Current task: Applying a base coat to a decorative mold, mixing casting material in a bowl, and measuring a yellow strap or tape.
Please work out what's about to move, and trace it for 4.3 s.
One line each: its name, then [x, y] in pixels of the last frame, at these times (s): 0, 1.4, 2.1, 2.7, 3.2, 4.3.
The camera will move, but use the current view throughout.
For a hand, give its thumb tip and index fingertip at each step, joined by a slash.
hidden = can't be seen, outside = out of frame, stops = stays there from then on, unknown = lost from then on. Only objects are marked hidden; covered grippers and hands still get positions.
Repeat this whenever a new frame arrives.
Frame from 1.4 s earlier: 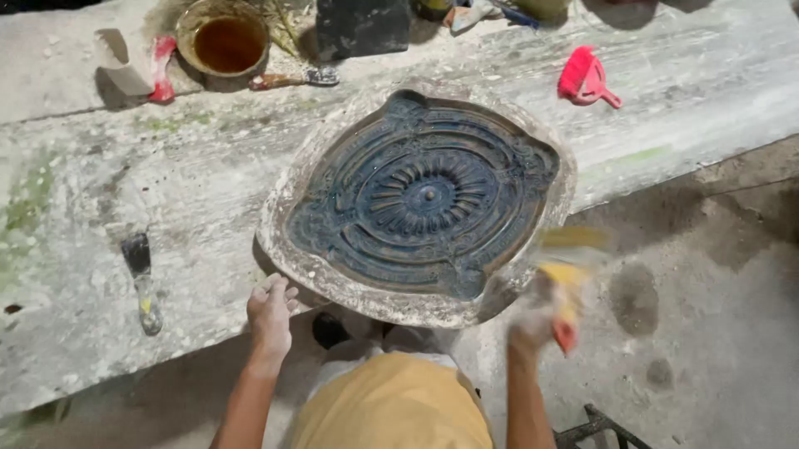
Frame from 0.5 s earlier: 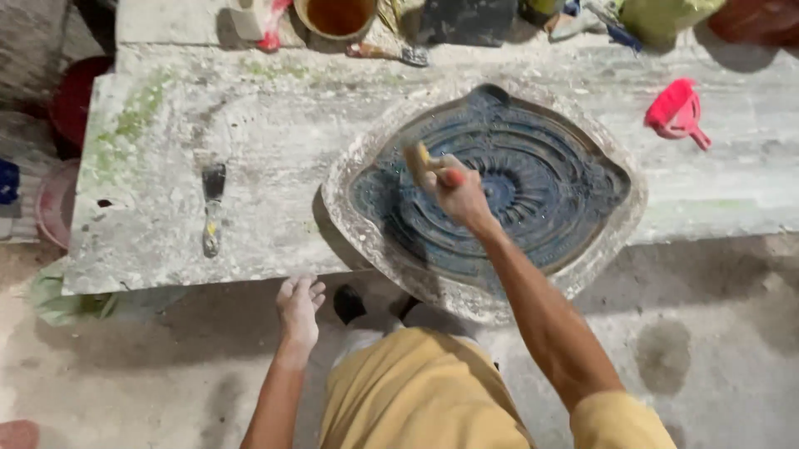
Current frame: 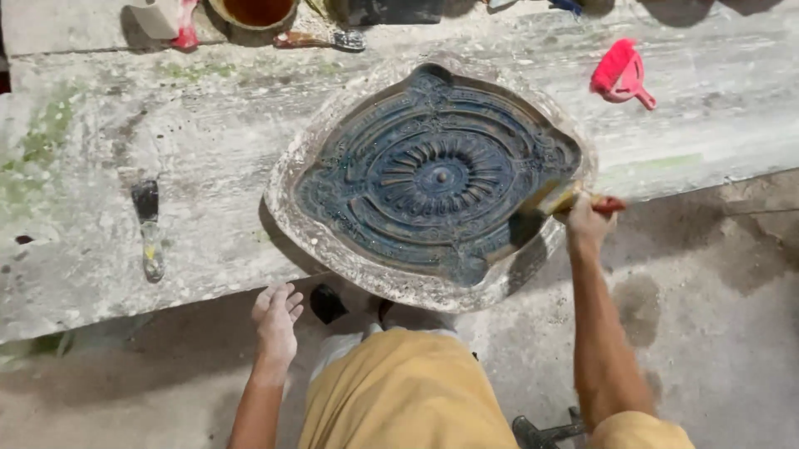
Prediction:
wide paintbrush with red-tipped yellow handle: [568, 202] [460, 182] [343, 176] [532, 97] [486, 246] [499, 203]
oval blue decorative mold with white rim: [437, 180] [463, 182] [446, 139] [441, 134] [431, 131] [421, 138]
left hand: [276, 295]/[279, 289] [264, 259]/[260, 256] [276, 202]/[279, 208] [270, 200]/[268, 204] [268, 192]/[269, 197] [269, 190]/[268, 194]
right hand: [581, 199]/[587, 201] [473, 180]/[468, 164] [340, 180]/[333, 164] [527, 102]/[533, 94] [483, 258]/[484, 254] [497, 202]/[496, 199]

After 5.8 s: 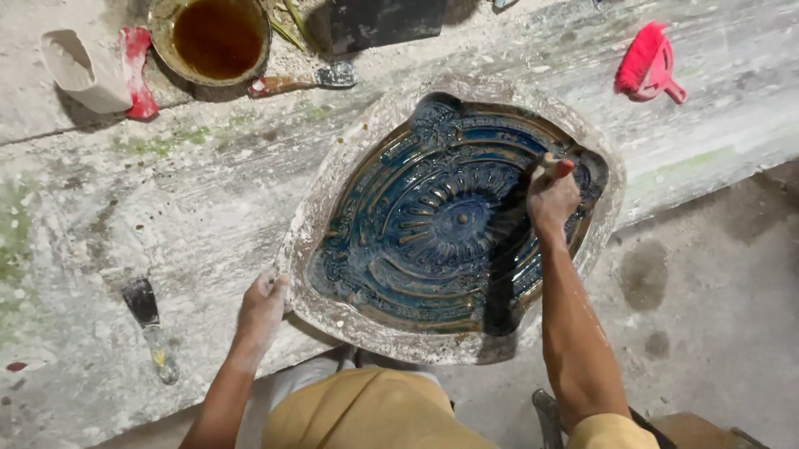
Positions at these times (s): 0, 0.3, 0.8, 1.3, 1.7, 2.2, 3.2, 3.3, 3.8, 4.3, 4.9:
wide paintbrush with red-tipped yellow handle: [549, 167] [537, 205] [506, 211] [500, 211] [504, 213] [477, 231] [525, 210] [502, 220] [496, 177] [502, 154] [502, 200]
right hand: [539, 163]/[547, 166] [532, 195]/[532, 193] [510, 198]/[513, 201] [487, 199]/[494, 196] [503, 202]/[499, 212] [481, 245]/[467, 236] [516, 200]/[514, 202] [496, 212]/[502, 210] [487, 169]/[493, 165] [483, 165]/[488, 160] [496, 194]/[504, 189]

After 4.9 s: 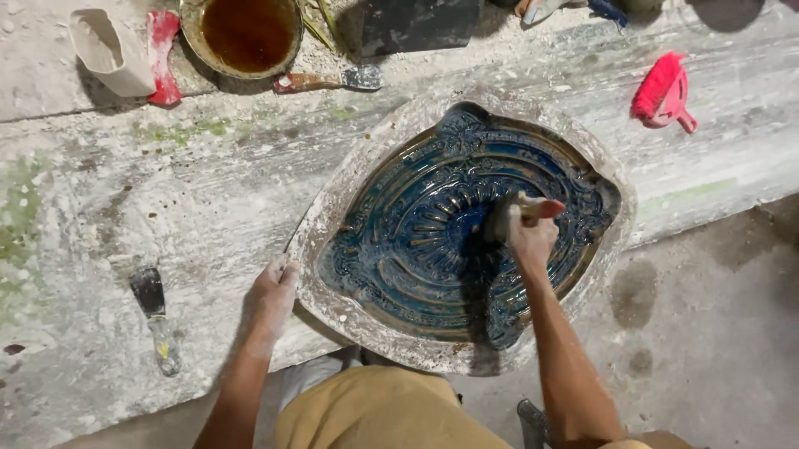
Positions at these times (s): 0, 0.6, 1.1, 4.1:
wide paintbrush with red-tipped yellow handle: [518, 212] [483, 208] [443, 255] [599, 185]
oval blue decorative mold with white rim: [471, 228] [478, 216] [468, 227] [445, 226]
left hand: [295, 264]/[288, 262] [298, 268]/[292, 264] [298, 267]/[292, 265] [268, 270]/[268, 280]
right hand: [513, 206]/[521, 202] [472, 202]/[480, 194] [438, 261]/[441, 254] [584, 186]/[583, 181]

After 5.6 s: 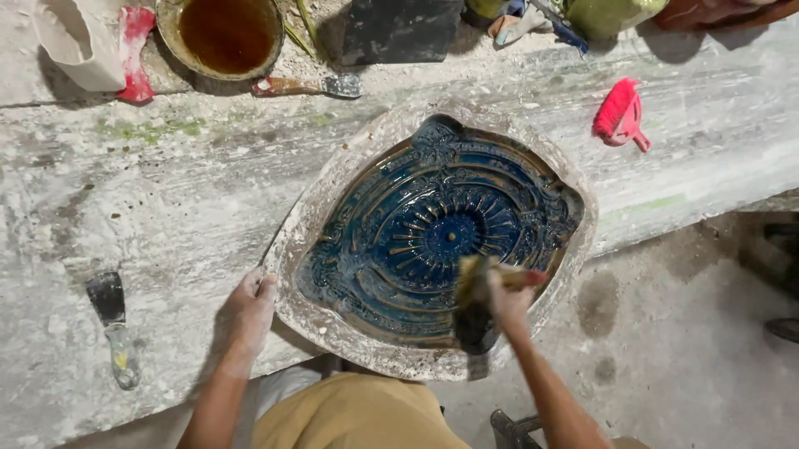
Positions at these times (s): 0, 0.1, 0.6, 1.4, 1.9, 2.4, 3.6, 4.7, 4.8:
wide paintbrush with red-tipped yellow handle: [494, 277] [541, 256] [387, 250] [392, 235] [442, 181] [433, 180] [547, 222] [514, 324] [462, 345]
left hand: [274, 277]/[261, 272] [272, 279]/[260, 275] [277, 282]/[269, 280] [278, 286]/[272, 280] [278, 284]/[268, 281] [271, 282]/[265, 279] [258, 275]/[254, 267] [271, 281]/[260, 276] [270, 275]/[258, 268]
right hand: [493, 271]/[498, 267] [532, 242]/[534, 245] [387, 253]/[392, 244] [388, 233]/[395, 228] [441, 173]/[445, 169] [440, 186]/[447, 188] [544, 216]/[551, 215] [498, 320]/[505, 323] [455, 340]/[466, 335]

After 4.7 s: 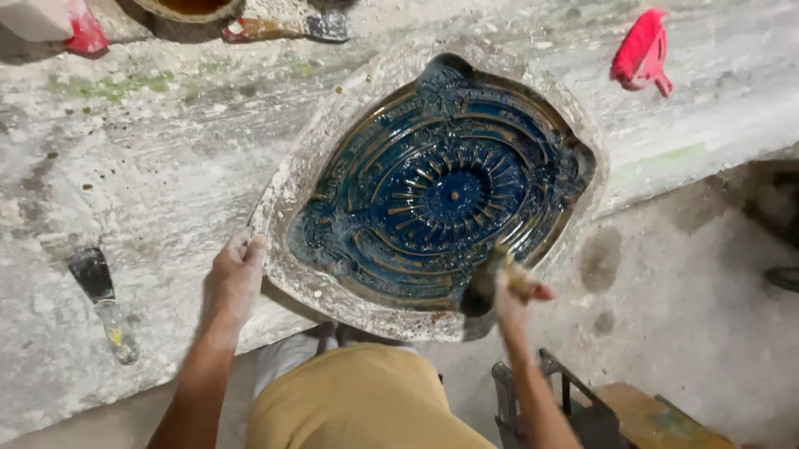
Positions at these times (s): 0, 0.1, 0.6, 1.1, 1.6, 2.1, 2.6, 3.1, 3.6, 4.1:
wide paintbrush with red-tipped yellow handle: [517, 278] [465, 299] [409, 264] [432, 258] [402, 256] [348, 228] [370, 199] [324, 209] [320, 227] [328, 198]
left hand: [263, 239]/[252, 234] [262, 233]/[249, 226] [264, 230]/[253, 226] [266, 222]/[255, 217] [269, 221]/[261, 214] [257, 219]/[250, 210] [272, 217]/[262, 209] [263, 215]/[255, 208] [249, 206]/[244, 191] [247, 204]/[249, 192]
right hand: [501, 274]/[508, 277] [457, 295]/[468, 290] [394, 267]/[400, 258] [432, 272]/[421, 258] [393, 262]/[397, 252] [341, 231]/[345, 222] [370, 204]/[366, 213] [308, 222]/[308, 213] [309, 216]/[323, 211] [327, 200]/[331, 194]

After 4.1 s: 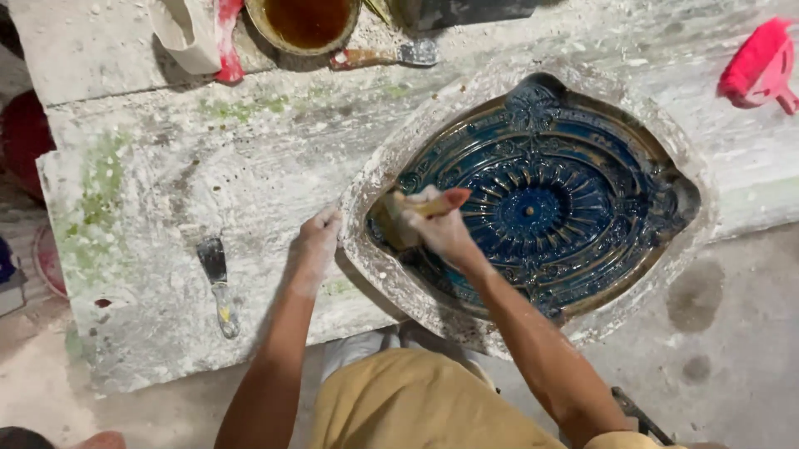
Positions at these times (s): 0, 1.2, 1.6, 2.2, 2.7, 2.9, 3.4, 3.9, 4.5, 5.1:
wide paintbrush with red-tipped yellow handle: [415, 212] [460, 281] [434, 264] [434, 246] [434, 274] [452, 275] [465, 292] [468, 299] [541, 317] [530, 326]
oval blue decorative mold with white rim: [528, 210] [527, 205] [528, 209] [526, 208] [526, 215] [529, 198] [529, 211] [519, 214] [518, 213] [510, 216]
left hand: [340, 216]/[340, 204] [341, 225]/[344, 225] [340, 225]/[345, 239] [337, 224]/[339, 234] [331, 197]/[342, 208] [340, 210]/[346, 213] [341, 230]/[348, 237] [333, 230]/[337, 240] [331, 232]/[334, 242] [327, 237]/[338, 246]
right hand: [413, 213]/[417, 208] [458, 296]/[456, 281] [428, 269]/[426, 261] [427, 264]/[425, 258] [431, 280]/[431, 273] [453, 283]/[456, 275] [461, 294]/[462, 282] [457, 305]/[457, 298] [532, 322]/[540, 313] [527, 323]/[531, 313]

